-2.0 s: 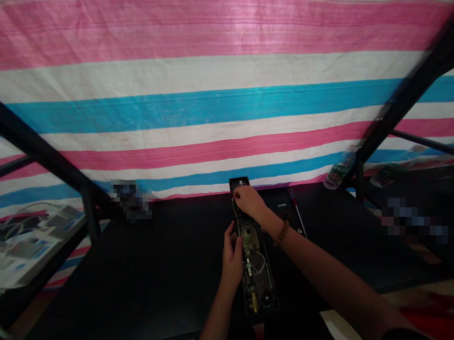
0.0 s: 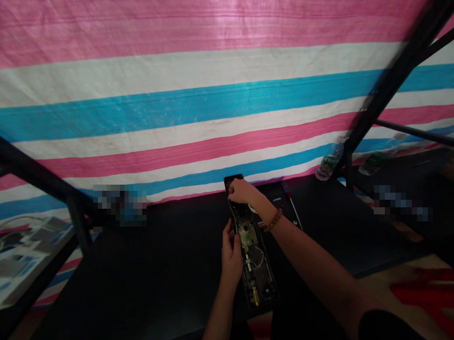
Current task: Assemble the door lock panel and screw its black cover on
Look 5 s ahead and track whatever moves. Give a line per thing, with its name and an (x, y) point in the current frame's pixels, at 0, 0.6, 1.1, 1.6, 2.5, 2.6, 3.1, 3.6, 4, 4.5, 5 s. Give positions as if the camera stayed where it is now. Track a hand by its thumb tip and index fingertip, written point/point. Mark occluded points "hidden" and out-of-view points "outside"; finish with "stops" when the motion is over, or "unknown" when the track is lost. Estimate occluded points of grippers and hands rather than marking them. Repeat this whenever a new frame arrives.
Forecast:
black lock cover plate: (285, 213) (285, 213) (285, 213) (285, 213) (285, 213) (285, 213) (285, 213) (285, 213) (285, 213) (294, 227) (293, 226)
white wrapped cable: (253, 210) (262, 213) (269, 215) (273, 202) (274, 217) stops
left hand: (238, 232)/(231, 221) (240, 234)/(231, 220) (237, 231)/(231, 220) (237, 231)/(231, 220) (199, 235)/(199, 228) (198, 238)/(199, 232) (206, 236)/(205, 233) (205, 235)/(204, 235) (206, 235)/(205, 234) (204, 231)/(204, 227) (330, 285)/(330, 276)
right hand: (232, 197)/(230, 197) (232, 197)/(230, 198) (284, 221)/(279, 221) (246, 195)/(244, 195) (266, 225)/(259, 219) (270, 236)/(262, 230) (268, 240)/(260, 236) (269, 239)/(260, 236) (272, 241)/(265, 239) (306, 251)/(305, 250) (304, 247)/(303, 246)

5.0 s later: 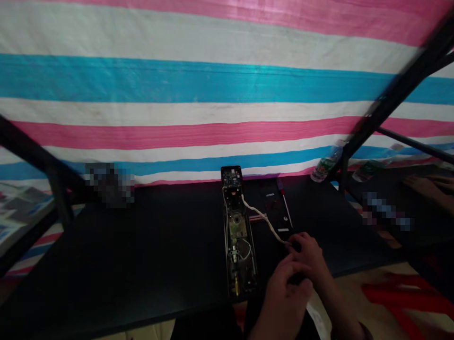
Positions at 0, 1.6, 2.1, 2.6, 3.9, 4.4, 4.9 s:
black lock cover plate: (281, 223) hidden hidden (244, 235) (239, 226) stops
white wrapped cable: (265, 217) (237, 221) (245, 216) (241, 249) stops
left hand: (310, 282)/(311, 273) (230, 213)/(234, 208) (225, 197)/(222, 197) (217, 224)/(212, 211) (232, 219)/(231, 215) (227, 218)/(222, 206) (232, 228)/(221, 214)

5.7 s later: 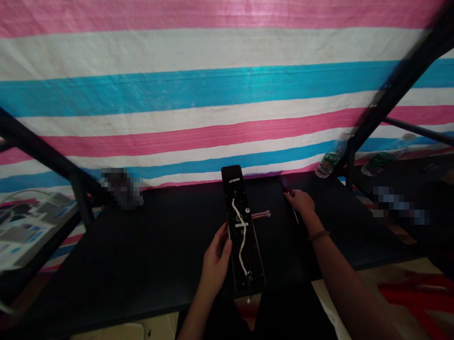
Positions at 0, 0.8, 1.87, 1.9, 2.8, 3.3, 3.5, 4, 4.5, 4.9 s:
red and clear handled screwdriver: (289, 195) (302, 189) (312, 250) (312, 250) (279, 253) (288, 251) (295, 246) (270, 152) (271, 143) (264, 144)
tiny dark screw: hidden hidden (243, 251) (242, 252) (225, 267) (223, 245) (228, 233) (237, 166) (239, 160) (237, 162)
left hand: (227, 237)/(221, 222) (200, 222)/(202, 222) (238, 253)/(236, 250) (238, 253)/(235, 250) (221, 267)/(221, 268) (228, 247)/(226, 240) (235, 243)/(234, 235) (236, 240)/(230, 222) (232, 173)/(224, 171) (235, 171)/(225, 168)
right hand: (285, 193)/(289, 198) (298, 185)/(298, 192) (303, 249)/(298, 246) (303, 249)/(297, 246) (286, 251)/(285, 246) (290, 248)/(288, 245) (295, 244)/(290, 242) (259, 151)/(255, 160) (260, 142)/(255, 148) (254, 142)/(251, 149)

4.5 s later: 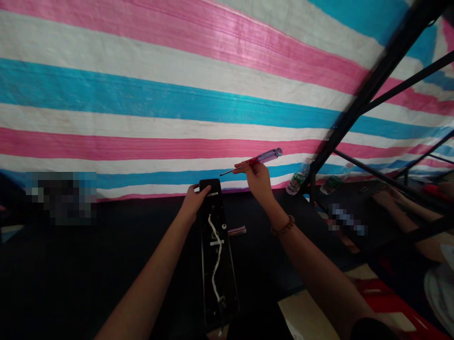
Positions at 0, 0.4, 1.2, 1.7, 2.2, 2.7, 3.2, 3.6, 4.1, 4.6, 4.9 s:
red and clear handled screwdriver: (252, 162) (248, 161) (270, 180) (288, 212) (289, 225) (290, 227) (291, 229) (278, 219) (276, 215) stops
white wrapped cable: (217, 263) (217, 263) (217, 263) (224, 262) (225, 260) (225, 262) (231, 260) (232, 258) (232, 258) (226, 263) (225, 266)
left hand: (211, 188)/(203, 185) (215, 186)/(204, 183) (205, 200)/(196, 188) (217, 232)/(220, 224) (214, 228)/(217, 222) (213, 234)/(217, 224) (217, 231)/(218, 221) (207, 225)/(201, 215) (211, 216)/(200, 202) (209, 216)/(204, 201) (211, 215)/(208, 201)
right hand: (242, 161)/(237, 166) (237, 160)/(233, 166) (263, 176)/(257, 182) (280, 208)/(278, 212) (281, 221)/(279, 224) (285, 224)/(284, 226) (284, 224)/(283, 228) (272, 214)/(276, 218) (248, 212)/(251, 215) (223, 226)/(220, 228) (222, 229)/(218, 231)

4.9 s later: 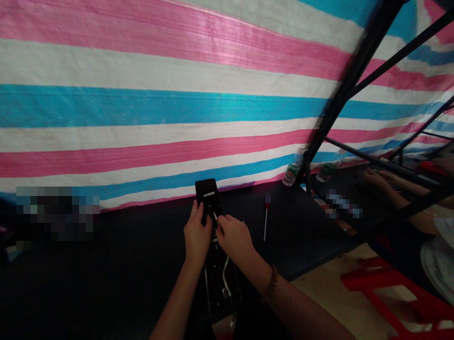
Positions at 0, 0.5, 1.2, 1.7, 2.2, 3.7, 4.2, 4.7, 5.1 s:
red and clear handled screwdriver: (267, 212) (267, 212) (271, 204) (269, 198) (266, 198) hidden hidden (236, 269) (240, 172)
white wrapped cable: (227, 261) (221, 244) stops
tiny dark screw: hidden hidden hidden hidden (239, 247) (206, 272) (209, 259) (213, 243) hidden
left hand: (209, 215)/(204, 202) (207, 213)/(202, 202) (205, 220)/(195, 210) (206, 232)/(199, 224) (243, 252)/(239, 244) (201, 270)/(204, 269) (202, 258)/(207, 252) (216, 253)/(223, 253) (218, 252)/(210, 236)
right hand: (221, 227)/(217, 229) (256, 215)/(257, 218) (265, 205)/(267, 214) (262, 203)/(261, 212) (258, 211)/(254, 220) unknown

